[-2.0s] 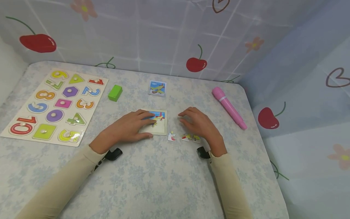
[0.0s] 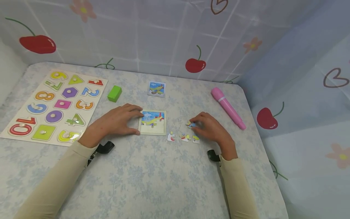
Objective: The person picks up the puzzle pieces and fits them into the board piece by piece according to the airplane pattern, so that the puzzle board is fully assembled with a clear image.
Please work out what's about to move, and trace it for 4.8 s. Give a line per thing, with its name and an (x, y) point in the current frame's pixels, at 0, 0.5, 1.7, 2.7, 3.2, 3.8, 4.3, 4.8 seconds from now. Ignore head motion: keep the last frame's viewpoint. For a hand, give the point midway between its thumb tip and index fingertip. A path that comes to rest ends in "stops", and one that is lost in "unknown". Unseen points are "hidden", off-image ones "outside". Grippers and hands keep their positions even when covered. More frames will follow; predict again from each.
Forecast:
blue and yellow puzzle piece: (191, 124) (181, 120) (164, 120) (161, 122) stops
right hand: (193, 126) (184, 122) (166, 123) (162, 124) (163, 123) (169, 124) (172, 135) (172, 139)

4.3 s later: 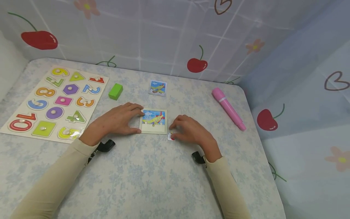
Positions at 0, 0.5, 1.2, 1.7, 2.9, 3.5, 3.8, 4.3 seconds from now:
white puzzle piece with red spot: (171, 136) (171, 136) (170, 134) (163, 130) (149, 127) stops
right hand: (172, 134) (172, 138) (172, 135) (165, 132) (149, 127) (147, 129) (146, 129) (151, 125)

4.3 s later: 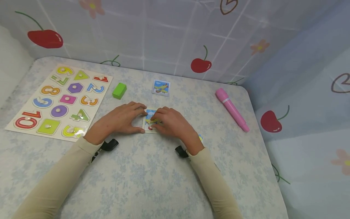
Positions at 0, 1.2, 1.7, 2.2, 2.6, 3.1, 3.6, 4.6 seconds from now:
red, yellow and white puzzle piece: hidden hidden hidden (188, 138) (189, 138) (185, 135) (178, 130) (162, 125)
right hand: (154, 125) (177, 126) (184, 130) (188, 135) (190, 138) (188, 136) (180, 131) (164, 127)

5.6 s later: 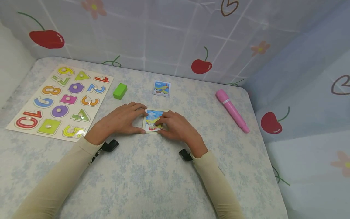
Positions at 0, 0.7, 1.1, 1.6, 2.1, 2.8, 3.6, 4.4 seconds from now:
yellow and white puzzle piece: hidden hidden hidden hidden hidden hidden (199, 140) (194, 131)
right hand: (159, 129) (159, 130) (164, 128) (177, 126) (187, 127) (196, 135) (199, 142) (193, 133)

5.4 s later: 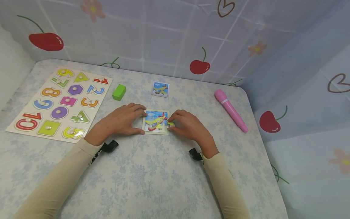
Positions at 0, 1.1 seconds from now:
yellow and white puzzle piece: (171, 125) (163, 128)
right hand: (171, 127) (163, 130)

